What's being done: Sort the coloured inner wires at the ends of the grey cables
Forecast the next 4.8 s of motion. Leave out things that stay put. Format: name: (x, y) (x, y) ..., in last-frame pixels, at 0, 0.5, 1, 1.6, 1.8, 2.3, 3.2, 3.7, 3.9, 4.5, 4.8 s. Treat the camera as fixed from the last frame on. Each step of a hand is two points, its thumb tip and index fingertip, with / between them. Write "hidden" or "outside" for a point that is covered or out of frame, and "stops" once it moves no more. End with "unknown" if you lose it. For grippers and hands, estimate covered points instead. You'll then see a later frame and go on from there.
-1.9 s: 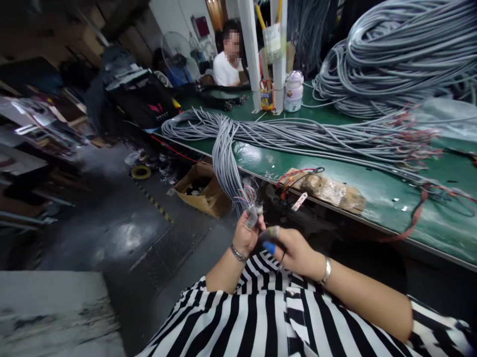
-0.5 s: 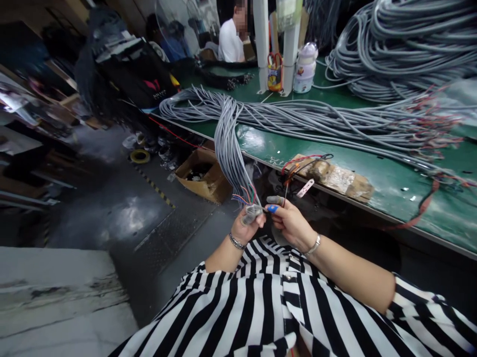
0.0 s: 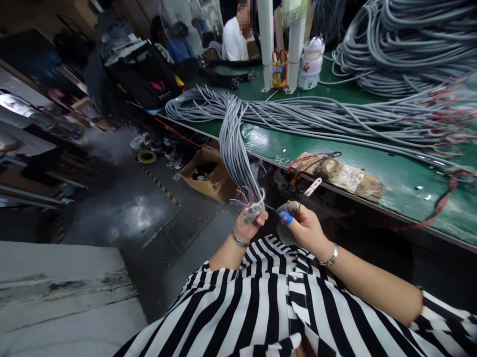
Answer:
grey cable with coloured inner wires: (254, 210) (269, 209) (273, 206) (260, 205) (258, 210) (260, 218) (268, 226) (284, 197) (291, 194) (295, 194) (297, 197)
left hand: (251, 207)/(257, 219) (278, 214)/(276, 209) (276, 210)/(275, 205) (266, 205)/(267, 203) (256, 206)/(265, 210) (262, 219)/(266, 220) (272, 227)/(277, 230) (289, 202)/(292, 201) (296, 196)/(297, 195) (301, 198)/(300, 198) (305, 201)/(304, 203)
right hand: (280, 214)/(281, 213) (278, 214)/(289, 204) (285, 208)/(289, 213) (278, 237)/(282, 242) (291, 219)/(287, 216) (280, 209)/(276, 209) (293, 225)/(294, 231) (343, 192)/(335, 207) (329, 183)/(318, 196) (321, 177)/(315, 191) (319, 179)/(318, 192)

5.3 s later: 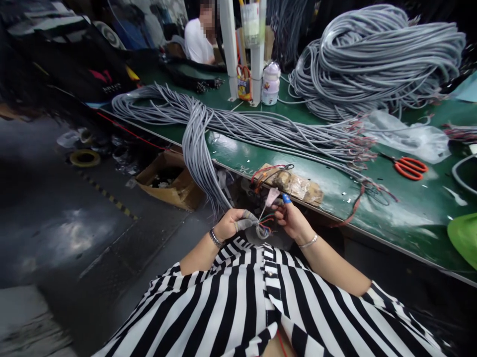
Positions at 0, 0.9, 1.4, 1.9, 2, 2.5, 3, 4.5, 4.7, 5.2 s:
grey cable with coloured inner wires: (250, 221) (251, 220) (243, 221) (247, 228) (248, 225) (228, 220) (233, 226) (255, 209) (257, 208) (248, 230)
left hand: (254, 225)/(257, 226) (252, 221)/(255, 216) (246, 221)/(246, 217) (248, 229)/(251, 225) (249, 228)/(251, 222) (231, 221)/(236, 222) (238, 230)/(242, 231) (259, 211)/(260, 212) (262, 212)/(262, 212) (252, 231)/(253, 231)
right hand: (283, 194)/(277, 205) (261, 228)/(262, 227) (278, 232)/(273, 231) (266, 229)/(265, 231) (265, 229)/(265, 231) (255, 216)/(253, 208) (250, 230)/(244, 224) (277, 188)/(273, 201) (277, 189)/(272, 201) (286, 196)/(275, 207)

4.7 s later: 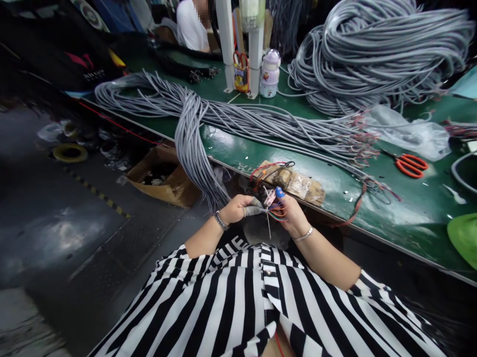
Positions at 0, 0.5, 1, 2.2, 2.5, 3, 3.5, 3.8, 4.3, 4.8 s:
grey cable with coloured inner wires: (256, 208) (248, 231) (248, 223) (249, 208) (253, 206) (258, 207) (250, 227) (245, 232) (248, 233) (248, 224)
left hand: (262, 213)/(262, 212) (251, 234)/(253, 233) (256, 227)/(251, 224) (254, 212)/(254, 208) (259, 210)/(258, 207) (265, 210)/(263, 208) (254, 230)/(255, 228) (248, 237)/(249, 233) (251, 233)/(252, 231) (251, 227)/(250, 221)
right hand: (278, 188)/(272, 200) (287, 196)/(275, 207) (268, 231)/(261, 214) (287, 195)/(275, 209) (279, 188)/(269, 204) (278, 184)/(273, 200) (287, 193)/(272, 205) (278, 203)/(273, 214) (273, 228)/(268, 221) (264, 230)/(266, 233)

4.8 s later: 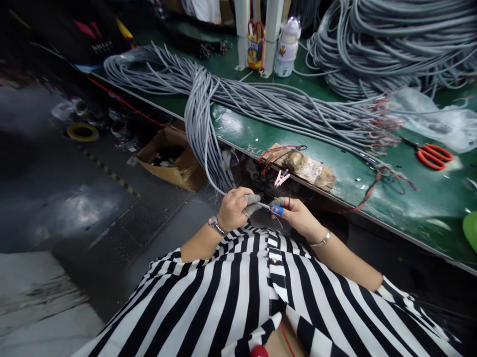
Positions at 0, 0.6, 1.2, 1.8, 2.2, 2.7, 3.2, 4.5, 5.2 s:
grey cable with coloured inner wires: (256, 203) (228, 196) (210, 192) (243, 187) (261, 186) (262, 189) (244, 213) (237, 164) (301, 135)
left hand: (258, 206)/(258, 201) (231, 196)/(235, 196) (209, 183)/(212, 200) (247, 189)/(248, 187) (266, 188)/(263, 189) (270, 191)/(264, 192) (251, 217)/(247, 217) (254, 161)/(256, 157) (307, 139)/(310, 131)
right hand: (271, 209)/(272, 213) (258, 202)/(253, 192) (264, 190)/(261, 189) (293, 179)/(282, 193) (291, 168)/(283, 184) (293, 167)/(284, 185) (294, 181)/(282, 190) (349, 178)/(337, 184) (342, 176)/(334, 172)

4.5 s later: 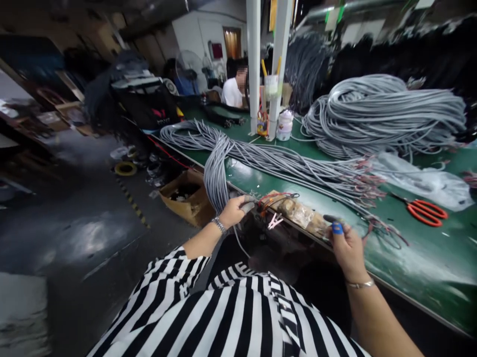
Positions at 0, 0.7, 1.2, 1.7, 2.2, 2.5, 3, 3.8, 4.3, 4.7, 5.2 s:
grey cable with coloured inner wires: (238, 206) (295, 185) hidden hidden hidden hidden hidden hidden hidden hidden hidden
grey cable with coloured inner wires: hidden hidden (299, 163) (301, 253) (233, 250) (245, 251) (251, 246) (248, 236) (245, 239) (247, 245) (239, 233)
left hand: (253, 205)/(256, 201) (301, 189)/(304, 182) (305, 167)/(299, 165) (310, 271)/(309, 262) (239, 249)/(242, 254) (254, 251)/(253, 251) (257, 251)/(256, 248) (252, 231)/(252, 231) (250, 235)/(250, 234) (253, 247)/(252, 232) (244, 231)/(247, 236)
right hand: (334, 226)/(327, 232) (328, 225)/(321, 219) (326, 226)/(320, 220) (329, 227)/(325, 220) (322, 231)/(322, 223) (275, 258)/(273, 253) (263, 240)/(266, 242) (271, 234)/(273, 241) (260, 253)/(262, 237) (261, 243)/(264, 248) (261, 254)/(265, 263)

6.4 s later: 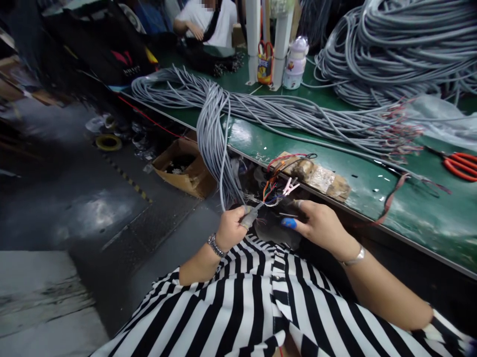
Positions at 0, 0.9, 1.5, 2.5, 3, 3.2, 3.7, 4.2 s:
grey cable with coloured inner wires: (251, 213) (247, 208) (251, 221) (267, 200) (269, 195) (270, 197) (271, 201) (256, 221)
left hand: (255, 216)/(257, 218) (255, 206)/(253, 209) (261, 222)/(265, 231) (275, 200)/(277, 199) (275, 196)/(278, 194) (276, 199)/(280, 198) (277, 201)/(282, 202) (264, 222)/(268, 219)
right hand: (284, 219)/(294, 216) (286, 234)/(281, 228) (271, 218)/(263, 217) (294, 185)/(289, 194) (299, 177)/(286, 192) (298, 177)/(288, 191) (300, 178)/(290, 191) (303, 187)/(290, 207)

